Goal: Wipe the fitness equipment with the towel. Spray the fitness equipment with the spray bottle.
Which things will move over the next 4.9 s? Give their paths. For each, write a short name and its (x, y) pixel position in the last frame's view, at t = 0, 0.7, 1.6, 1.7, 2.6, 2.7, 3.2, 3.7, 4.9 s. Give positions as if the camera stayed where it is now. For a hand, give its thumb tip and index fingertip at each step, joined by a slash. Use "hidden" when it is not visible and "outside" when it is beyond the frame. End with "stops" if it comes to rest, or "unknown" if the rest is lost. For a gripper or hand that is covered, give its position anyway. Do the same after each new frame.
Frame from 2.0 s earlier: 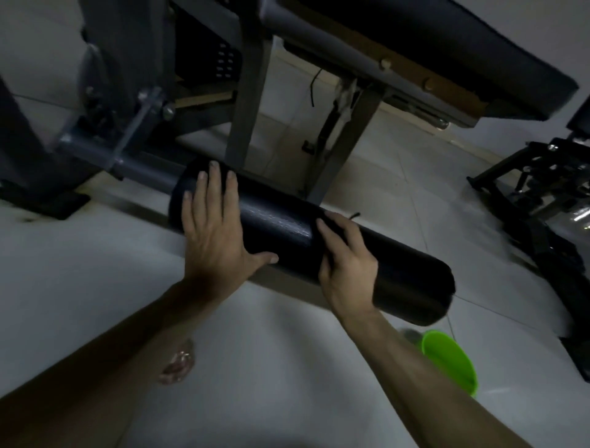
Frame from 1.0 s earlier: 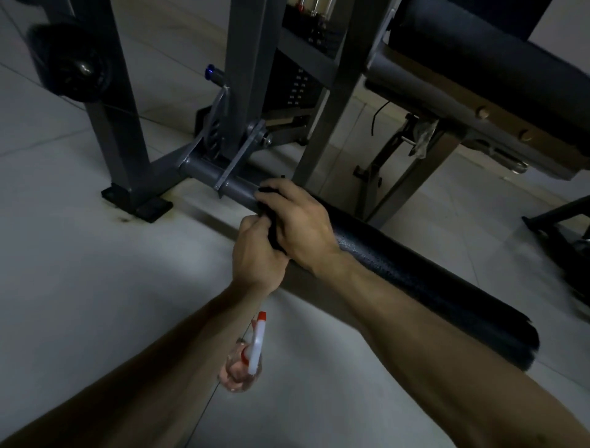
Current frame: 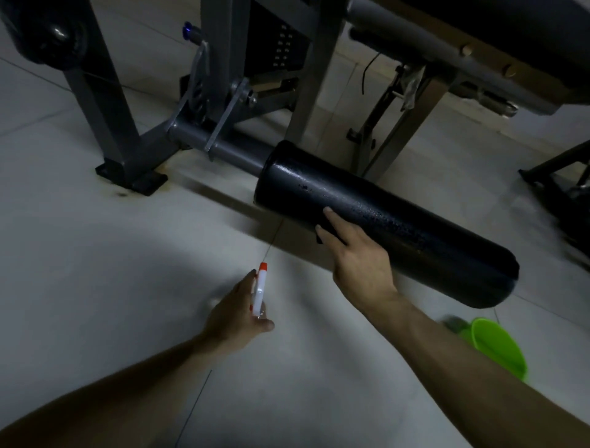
black towel: (330, 235) (349, 230) (557, 353) (570, 369) (504, 264) (494, 255) (345, 200) (318, 187) (355, 208)
pink spray bottle with white and red trigger: (251, 307) (238, 274) (366, 338) (389, 349) (372, 364) stops
left hand: (276, 324)/(255, 271) (259, 248)/(256, 238) (412, 337)/(417, 326) (436, 351)/(444, 331) (400, 260)/(419, 238) (379, 241)/(393, 205) (276, 210)/(267, 179) (275, 194)/(275, 170) (339, 237)/(335, 180)
right hand: (349, 261)/(328, 227) (354, 234)/(341, 202) (571, 354)/(563, 327) (582, 365)/(574, 338) (502, 267)/(512, 244) (487, 265)/(494, 235) (344, 207)/(339, 167) (329, 198)/(304, 183) (362, 212)/(346, 187)

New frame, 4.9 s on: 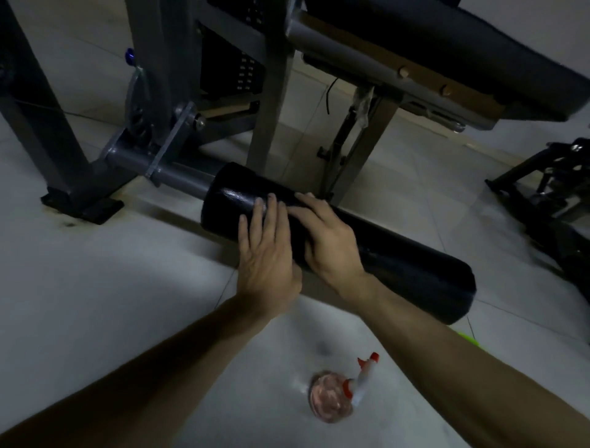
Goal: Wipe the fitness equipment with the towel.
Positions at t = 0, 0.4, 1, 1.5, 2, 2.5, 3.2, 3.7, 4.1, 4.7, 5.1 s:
black towel: (306, 229) (470, 295) (473, 287) (398, 268) (399, 264) (357, 256) (270, 213) (275, 214) (270, 213) (403, 260) (365, 247)
left hand: (291, 261)/(281, 201) (362, 296)/(383, 243) (363, 289)/(386, 233) (373, 283)/(389, 224) (335, 275)/(322, 201) (270, 242)/(210, 180) (244, 233)/(215, 189) (246, 223)/(219, 183) (261, 223)/(243, 172) (333, 266)/(337, 213) (341, 279)/(351, 213)
right hand: (314, 233)/(295, 208) (478, 315)/(464, 275) (483, 293)/(479, 262) (407, 282)/(400, 252) (399, 276)/(390, 241) (371, 256)/(350, 231) (281, 217)/(259, 204) (296, 220)/(275, 205) (279, 223)/(264, 198) (387, 271)/(384, 236) (374, 248)/(366, 233)

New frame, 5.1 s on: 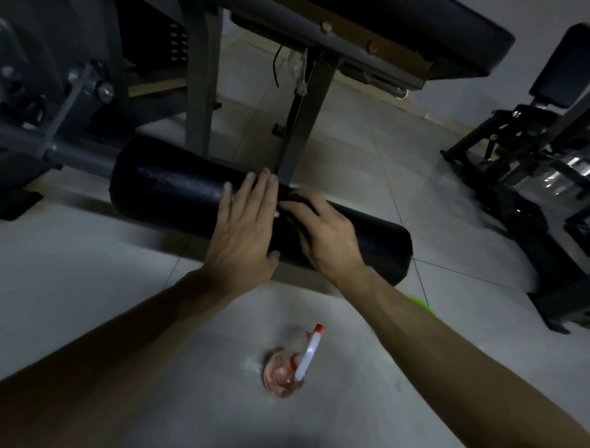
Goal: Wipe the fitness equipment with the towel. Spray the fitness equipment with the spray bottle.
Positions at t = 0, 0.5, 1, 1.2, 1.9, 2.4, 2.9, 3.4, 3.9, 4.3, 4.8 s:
black towel: (297, 218) (345, 231) (400, 234) (402, 264) (320, 227) (147, 173) (186, 184) (244, 199) (263, 203) (397, 249) (392, 269)
left hand: (276, 254)/(277, 182) (303, 271)/(323, 214) (310, 266)/(326, 205) (316, 261)/(331, 199) (268, 246)/(235, 168) (161, 216)/(130, 177) (161, 213)/(130, 172) (159, 203)/(126, 163) (238, 233)/(233, 172) (300, 265)/(318, 208) (317, 252)/(326, 195)
right hand: (306, 219)/(298, 204) (344, 230)/(339, 216) (399, 227)/(394, 217) (398, 258)/(393, 243) (318, 222)/(313, 204) (136, 164)/(130, 144) (181, 179)/(168, 163) (246, 195)/(232, 180) (265, 204)/(246, 179) (398, 252)/(384, 232) (391, 267)/(386, 250)

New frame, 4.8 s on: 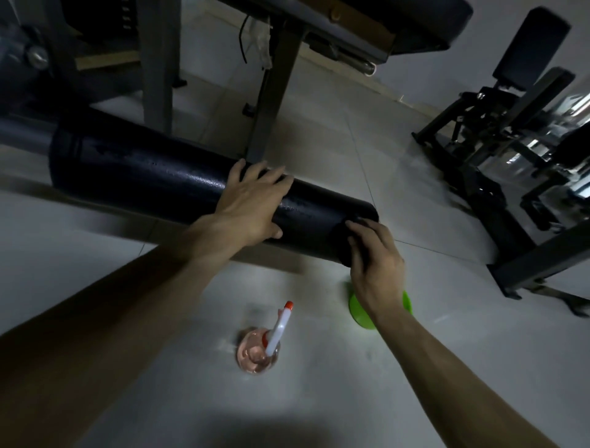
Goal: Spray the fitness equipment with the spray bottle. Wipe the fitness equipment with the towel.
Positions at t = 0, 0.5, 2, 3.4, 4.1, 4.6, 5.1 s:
black towel: (358, 244) (346, 312) (178, 225) (48, 169) (144, 165) (367, 216) (242, 205)
pink spray bottle with white and red trigger: (261, 345) (261, 345) (98, 346) (142, 341) stops
left hand: (284, 231)/(292, 172) (279, 365)/(264, 290) (125, 337)/(103, 303) (29, 176)/(59, 173) (88, 146)/(81, 112) (244, 231)/(242, 173) (210, 208)/(228, 147)
right hand: (357, 242)/(352, 226) (350, 307)/(346, 293) (175, 209)/(165, 190) (61, 175)/(30, 156) (143, 176)/(120, 143) (363, 218)/(353, 195) (250, 215)/(234, 200)

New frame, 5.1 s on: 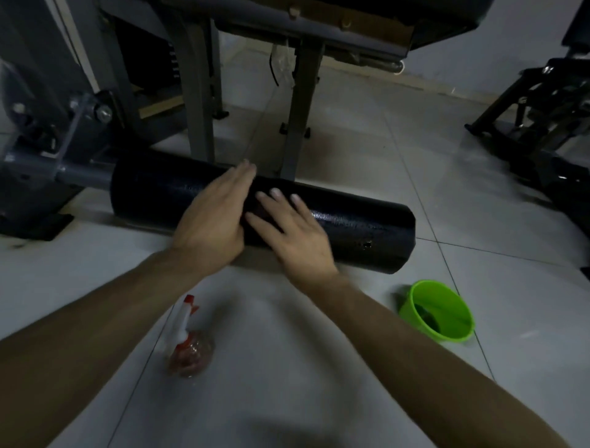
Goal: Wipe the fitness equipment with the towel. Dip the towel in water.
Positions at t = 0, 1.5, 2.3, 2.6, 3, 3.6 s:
black towel: (267, 218) (500, 343) (453, 352) (453, 351) (458, 345) (463, 332)
small green plastic bucket: (436, 313) (437, 312) (415, 364) stops
left hand: (238, 223)/(249, 165) (425, 313)/(419, 311) (446, 331)/(443, 324) (454, 358)/(450, 329) (466, 354)/(470, 323) (470, 301)/(445, 319)
right hand: (275, 228)/(260, 214) (500, 332)/(496, 329) (441, 335)/(445, 338) (473, 314)/(437, 326) (461, 326)/(444, 328) (483, 313)/(458, 334)

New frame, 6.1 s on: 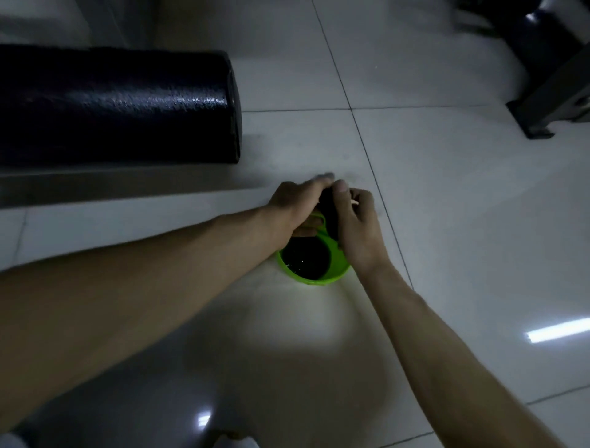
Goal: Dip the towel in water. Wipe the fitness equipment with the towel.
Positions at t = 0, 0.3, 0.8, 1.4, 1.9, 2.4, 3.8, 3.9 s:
black towel: (329, 209) (321, 229) (264, 161) (18, 102) outside outside (193, 120) (190, 117)
left hand: (331, 165)/(329, 186) (323, 196)/(319, 203) (233, 128)/(232, 117) outside outside outside (14, 182)/outside (0, 179)/outside
right hand: (333, 187)/(338, 197) (333, 221)/(340, 216) (259, 116)/(259, 104) (16, 128)/outside outside outside (216, 140)/(170, 72) (212, 136)/(148, 65)

